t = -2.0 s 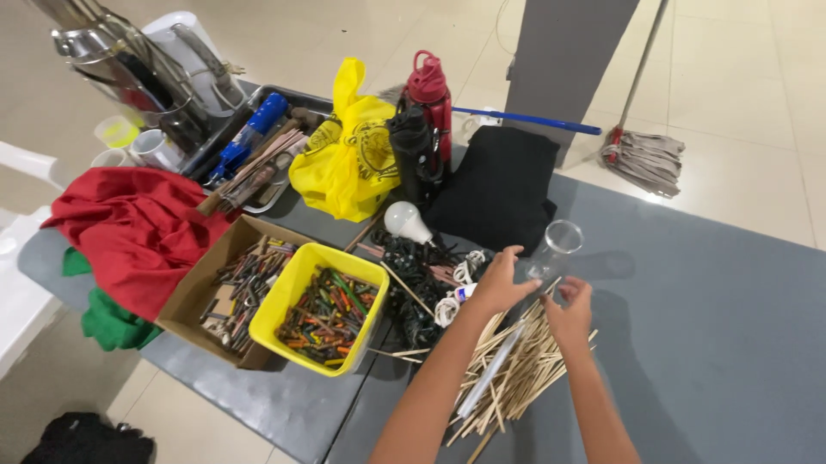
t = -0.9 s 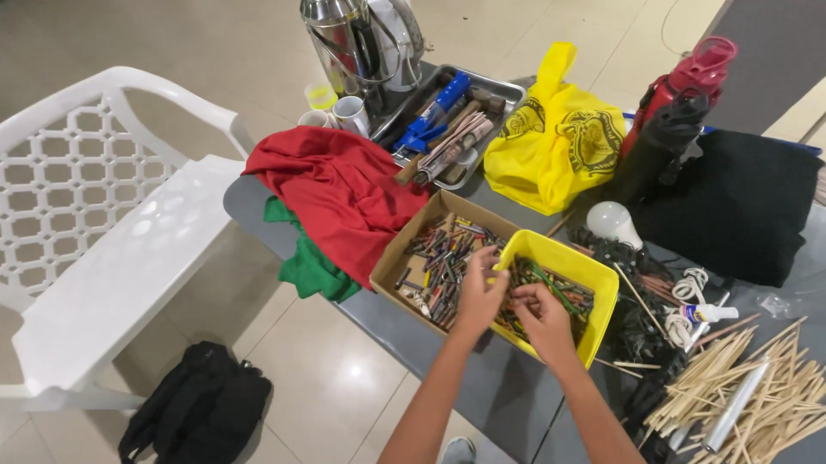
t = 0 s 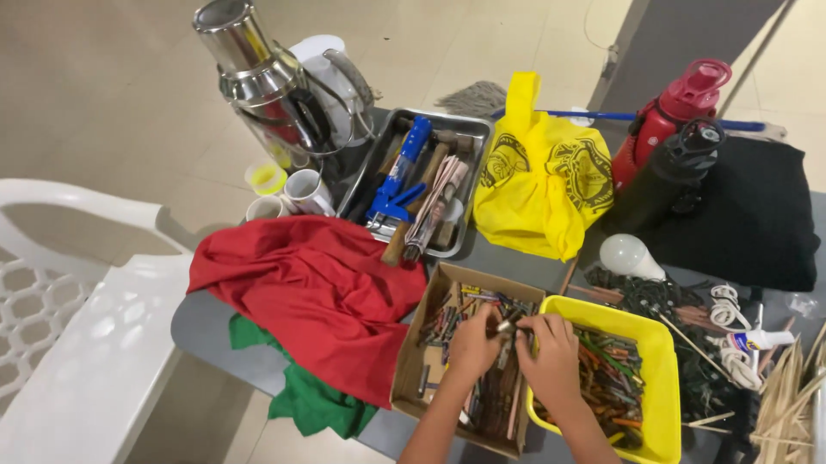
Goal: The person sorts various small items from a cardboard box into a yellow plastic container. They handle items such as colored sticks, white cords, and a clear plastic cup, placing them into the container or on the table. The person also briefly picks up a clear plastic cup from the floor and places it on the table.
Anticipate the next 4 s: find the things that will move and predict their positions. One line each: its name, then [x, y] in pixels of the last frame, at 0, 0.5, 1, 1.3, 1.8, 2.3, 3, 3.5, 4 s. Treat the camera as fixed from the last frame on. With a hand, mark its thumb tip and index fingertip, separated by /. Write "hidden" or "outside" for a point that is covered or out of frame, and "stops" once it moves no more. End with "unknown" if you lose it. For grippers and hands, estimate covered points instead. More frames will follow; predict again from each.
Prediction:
silver binder clip: [503, 327] [502, 279] [481, 250] [472, 239] [467, 239] [481, 209] stops
small coiled white cord: hidden hidden hidden hidden hidden [479, 392] [494, 368] [472, 331] [473, 273]
small metal clip: hidden hidden hidden hidden hidden hidden [506, 331] [514, 319] [499, 260]
left hand: [506, 334]/[496, 321] [497, 280]/[494, 275] [474, 247]/[473, 247] [463, 243]/[466, 234] [467, 244]/[465, 232] [469, 277]/[472, 259] [476, 379]/[473, 368] [472, 333]/[475, 337] [478, 273]/[489, 273]
right hand: [519, 337]/[523, 326] [503, 298]/[512, 280] [486, 266]/[490, 248] [480, 248]/[481, 240] [473, 246]/[468, 231] [480, 293]/[479, 282] [505, 343]/[509, 325] [516, 316]/[518, 307] [503, 270]/[505, 254]

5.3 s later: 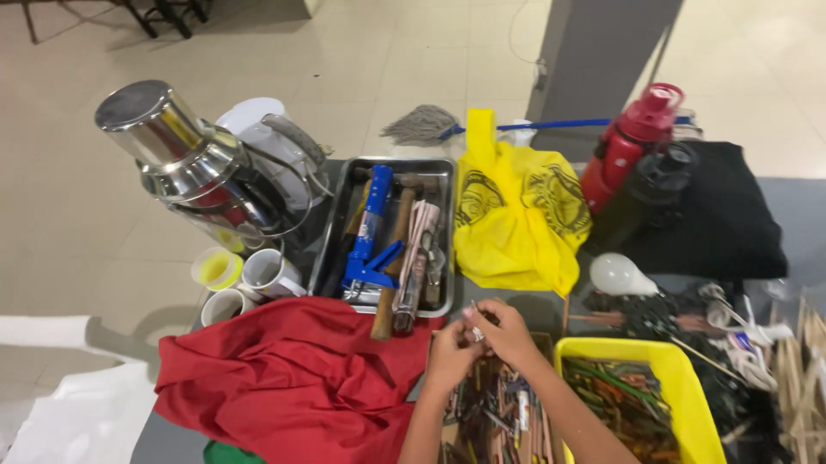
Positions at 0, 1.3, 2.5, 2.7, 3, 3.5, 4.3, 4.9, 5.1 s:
small coiled white cord: [475, 335] [764, 393] [716, 431] stops
white glue stick: [523, 410] [523, 410] [501, 397] [517, 379] [598, 387] [619, 398] [619, 398] [619, 398] hidden
handful of crayons: hidden hidden hidden hidden hidden [462, 400] [460, 386] [550, 358] [599, 365]
left hand: [483, 339]/[481, 324] [732, 431]/[695, 372] [502, 419]/[487, 411] [520, 390]/[525, 389] [563, 401]/[559, 393] [460, 411]/[430, 378] [440, 372]/[455, 371] [518, 334]/[538, 335] [570, 335]/[588, 338]
right hand: [469, 312]/[468, 320] [763, 390]/[819, 368] [513, 408]/[513, 394] [523, 410]/[527, 385] [602, 419]/[599, 390] [474, 419]/[480, 379] [479, 369]/[460, 366] [595, 347]/[565, 343] [642, 351]/[616, 338]

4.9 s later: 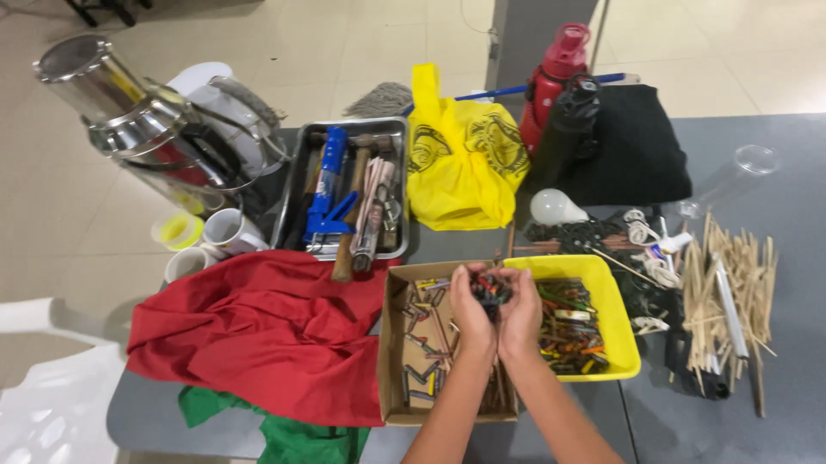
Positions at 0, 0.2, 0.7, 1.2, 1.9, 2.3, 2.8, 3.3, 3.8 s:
handful of crayons: [490, 289] [536, 292] [557, 326] [526, 332] hidden hidden hidden hidden hidden
handful of crayons: hidden hidden hidden [419, 313] [418, 318] [428, 326] [529, 304] [530, 348] hidden
left hand: [460, 270]/[478, 269] [510, 269]/[526, 270] [536, 287]/[539, 277] [386, 300]/[380, 292] [398, 306]/[405, 293] [403, 313]/[422, 311] [507, 285]/[524, 288] [499, 294]/[506, 299] [471, 350]/[463, 338]
right hand: [528, 272]/[502, 273] [571, 273]/[549, 266] [573, 290]/[557, 280] [436, 308]/[449, 282] [422, 315]/[425, 295] [445, 310]/[434, 305] [547, 285]/[539, 282] [530, 310]/[529, 298] [440, 350]/[433, 333]

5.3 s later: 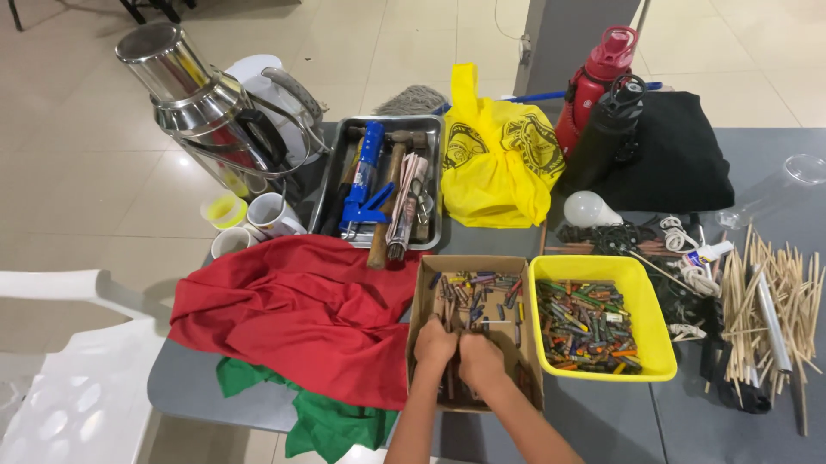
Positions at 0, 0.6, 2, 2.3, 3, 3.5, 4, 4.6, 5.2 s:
bunch of pinkish-brown pencils: [452, 333] [475, 319] [728, 307] stops
handful of crayons: hidden hidden hidden hidden [475, 384] [457, 371] [470, 360] [518, 308] [590, 308]
left hand: [458, 329]/[439, 324] [496, 307]/[493, 307] [770, 292]/[746, 271] [676, 287]/[670, 273] [454, 376]/[438, 345] [458, 366]/[440, 348] [448, 342]/[462, 336] [489, 293]/[505, 291] [565, 268]/[557, 257]
right hand: [468, 360]/[464, 354] [487, 329]/[488, 320] [782, 333]/[772, 320] [688, 320]/[683, 318] [485, 365]/[483, 340] [463, 361]/[468, 347] [480, 343]/[470, 336] [542, 293]/[527, 281] [611, 288]/[602, 270]

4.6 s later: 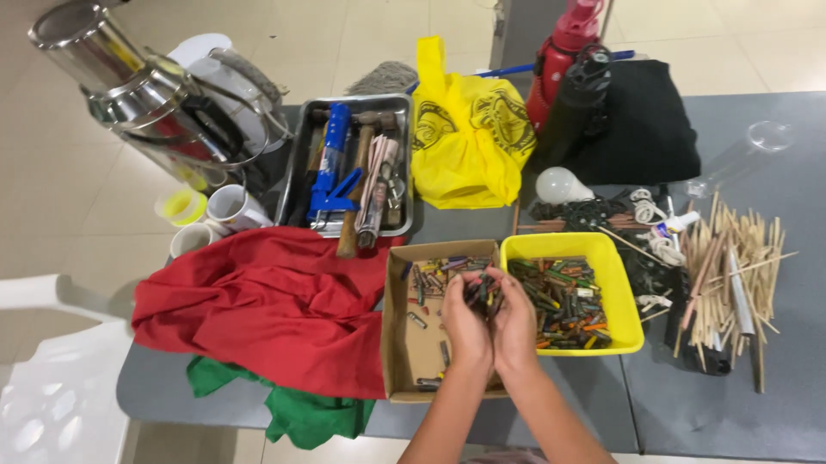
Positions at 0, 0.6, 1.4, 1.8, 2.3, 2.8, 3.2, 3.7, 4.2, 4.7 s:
handful of crayons: [484, 296] [558, 294] hidden hidden hidden hidden hidden hidden hidden hidden
thin short white stick: hidden hidden [469, 296] [402, 322] [259, 388] [269, 383] stops
handful of crayons: hidden hidden hidden hidden hidden hidden [454, 302] [472, 281] [438, 303] [494, 279]
left hand: [456, 281]/[471, 279] [532, 256]/[525, 244] [464, 306]/[452, 304] [392, 335]/[392, 331] [244, 407]/[239, 411] [324, 345]/[323, 337] [444, 288]/[435, 276] [464, 296]/[448, 274] [424, 290]/[432, 288] [465, 257]/[483, 260]
right hand: [508, 281]/[493, 269] [578, 274]/[572, 255] [470, 304]/[467, 283] [398, 329]/[394, 314] [316, 397]/[311, 386] [350, 361]/[346, 349] [456, 317]/[459, 301] [467, 309]/[484, 276] [440, 296]/[430, 285] [514, 270]/[497, 252]

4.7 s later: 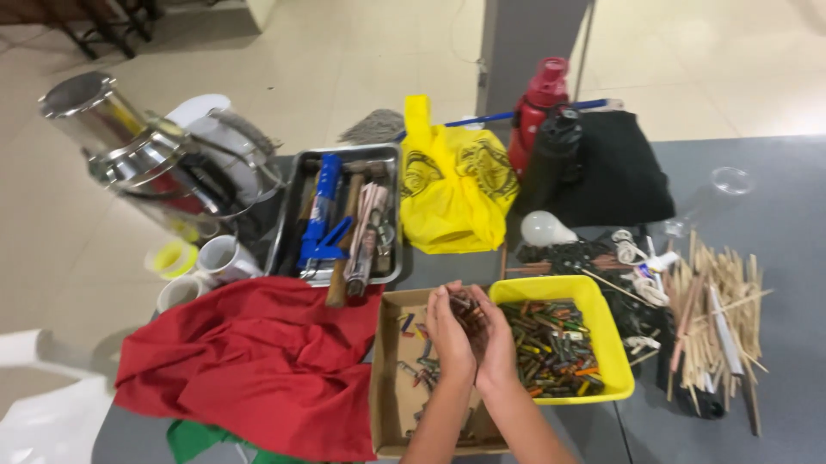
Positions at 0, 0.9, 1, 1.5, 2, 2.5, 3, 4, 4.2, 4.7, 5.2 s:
handful of crayons: [467, 313] [554, 330] hidden hidden hidden hidden hidden hidden hidden hidden hidden
handful of crayons: hidden hidden hidden [432, 303] [426, 309] [434, 311] [416, 315] [413, 320] [411, 327] [405, 341] [404, 347]
left hand: [438, 291]/[456, 294] [490, 278]/[491, 273] [467, 287]/[464, 280] [416, 308]/[390, 297] [420, 310]/[408, 292] [422, 305]/[420, 301] [414, 306]/[405, 299] [417, 316]/[411, 289] [416, 316]/[407, 303] [388, 329]/[392, 316] [373, 338]/[388, 319]
right hand: [486, 303]/[470, 286] [538, 312]/[536, 277] [506, 311]/[503, 280] [437, 304]/[467, 285] [429, 311]/[451, 288] [437, 317]/[448, 294] [427, 320]/[426, 308] [419, 312]/[416, 300] [421, 311]/[418, 302] [419, 323]/[405, 323] [420, 323]/[402, 323]

